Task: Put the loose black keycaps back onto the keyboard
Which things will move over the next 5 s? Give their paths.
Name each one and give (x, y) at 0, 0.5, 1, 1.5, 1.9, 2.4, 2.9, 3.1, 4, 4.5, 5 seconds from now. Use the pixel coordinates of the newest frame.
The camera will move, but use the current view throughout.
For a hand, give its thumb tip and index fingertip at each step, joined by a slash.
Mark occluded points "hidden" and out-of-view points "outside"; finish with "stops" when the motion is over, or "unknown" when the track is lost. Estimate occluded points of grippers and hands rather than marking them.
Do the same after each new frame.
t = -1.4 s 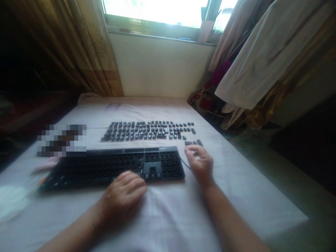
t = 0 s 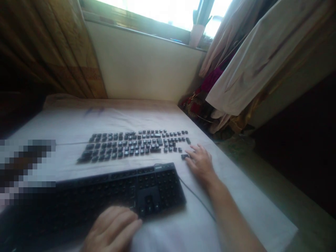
wide black keycap: (185, 156) (185, 156) (185, 154) (183, 152) (173, 165) (172, 199) (169, 203) stops
left hand: (125, 238)/(138, 225) (128, 235)/(142, 227) (131, 238)/(144, 229) (131, 240)/(143, 232) (139, 241)/(151, 236) (154, 230)/(163, 218) (156, 229)/(166, 216) (157, 230)/(166, 215) (161, 230)/(168, 214) (160, 229)/(168, 212) (160, 228)/(167, 211)
right hand: (188, 157)/(184, 152) (188, 158)/(186, 156) (187, 157)/(184, 155) (186, 155)/(182, 151) (177, 169)/(174, 166) (173, 200)/(170, 196) (172, 204)/(169, 202) (172, 204)/(169, 201) (173, 204)/(168, 202) (173, 203)/(168, 202) (174, 201)/(169, 201)

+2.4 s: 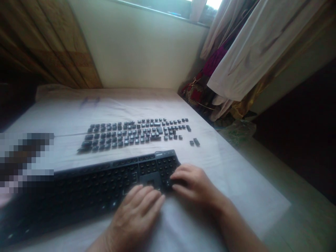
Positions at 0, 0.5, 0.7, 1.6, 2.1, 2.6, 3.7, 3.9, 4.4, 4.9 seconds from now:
left hand: (156, 210)/(164, 200) (158, 209)/(167, 198) (158, 210)/(167, 197) (162, 210)/(169, 196) (162, 209)/(169, 194) (161, 208)/(168, 194) (162, 206)/(168, 194) (161, 205)/(168, 193) (160, 204)/(167, 192) (158, 206)/(166, 194)
right hand: (173, 184)/(170, 180) (173, 187)/(169, 185) (172, 187)/(169, 185) (174, 187)/(169, 185) (173, 186)/(169, 185) (174, 184)/(170, 184) (174, 182)/(175, 189) (175, 181)/(175, 187) (179, 170)/(179, 173) (184, 162)/(185, 165)

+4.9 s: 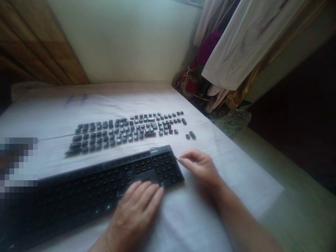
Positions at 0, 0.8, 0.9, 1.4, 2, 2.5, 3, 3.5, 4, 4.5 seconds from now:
small square black keycap: (187, 137) (187, 137) (187, 137) (188, 137) (189, 136) (188, 135) (179, 149) (177, 174) (176, 177) (176, 178)
left hand: (156, 206)/(164, 192) (154, 204)/(161, 193) (154, 205)/(161, 194) (156, 207)/(163, 191) (156, 205)/(164, 190) (156, 205)/(163, 191) (156, 205)/(163, 191) (156, 206)/(164, 192) (158, 206)/(166, 194) (167, 199)/(174, 188)
right hand: (181, 158)/(182, 161) (193, 135)/(190, 136) (192, 134)/(188, 133) (190, 139)/(185, 136) (190, 138)/(185, 136) (189, 138)/(185, 135) (181, 151)/(178, 148) (179, 177)/(176, 174) (179, 181)/(175, 178) (177, 181)/(174, 179)

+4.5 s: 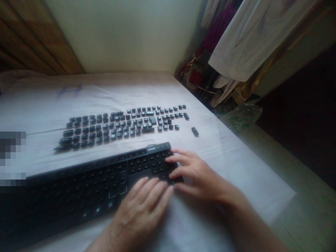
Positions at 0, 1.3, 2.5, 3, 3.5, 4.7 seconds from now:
right hand: (175, 183)/(172, 180) (177, 177)/(176, 178) (175, 178)/(180, 182) stops

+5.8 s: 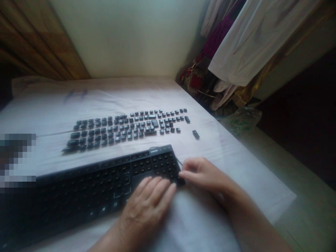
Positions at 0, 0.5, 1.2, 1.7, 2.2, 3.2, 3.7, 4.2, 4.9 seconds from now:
long black keycap: (196, 134) (196, 134) (195, 135) (195, 134) (191, 141) (179, 176) (183, 172) (180, 177) (181, 176)
left hand: (166, 202)/(175, 188) (167, 201)/(175, 188) (166, 198)/(173, 189) (165, 201)/(173, 188) (166, 202)/(174, 190) (161, 200)/(171, 185) (163, 200)/(172, 187) (173, 203)/(176, 183) (178, 206)/(178, 185)
right hand: (180, 174)/(186, 179) (185, 160)/(191, 167) (194, 140)/(197, 134) (195, 137)/(196, 137) (191, 145)/(190, 143) (180, 182)/(173, 175) (187, 173)/(182, 172) (184, 179)/(178, 174) (184, 183)/(175, 169)

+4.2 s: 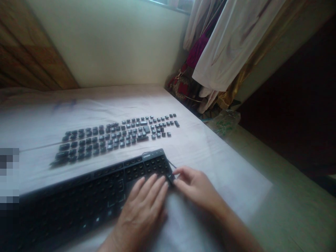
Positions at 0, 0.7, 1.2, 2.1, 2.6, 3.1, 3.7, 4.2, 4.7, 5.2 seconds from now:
right hand: (176, 181)/(171, 177) (176, 184)/(167, 172) (177, 185)/(168, 173) (174, 171)/(173, 175) stops

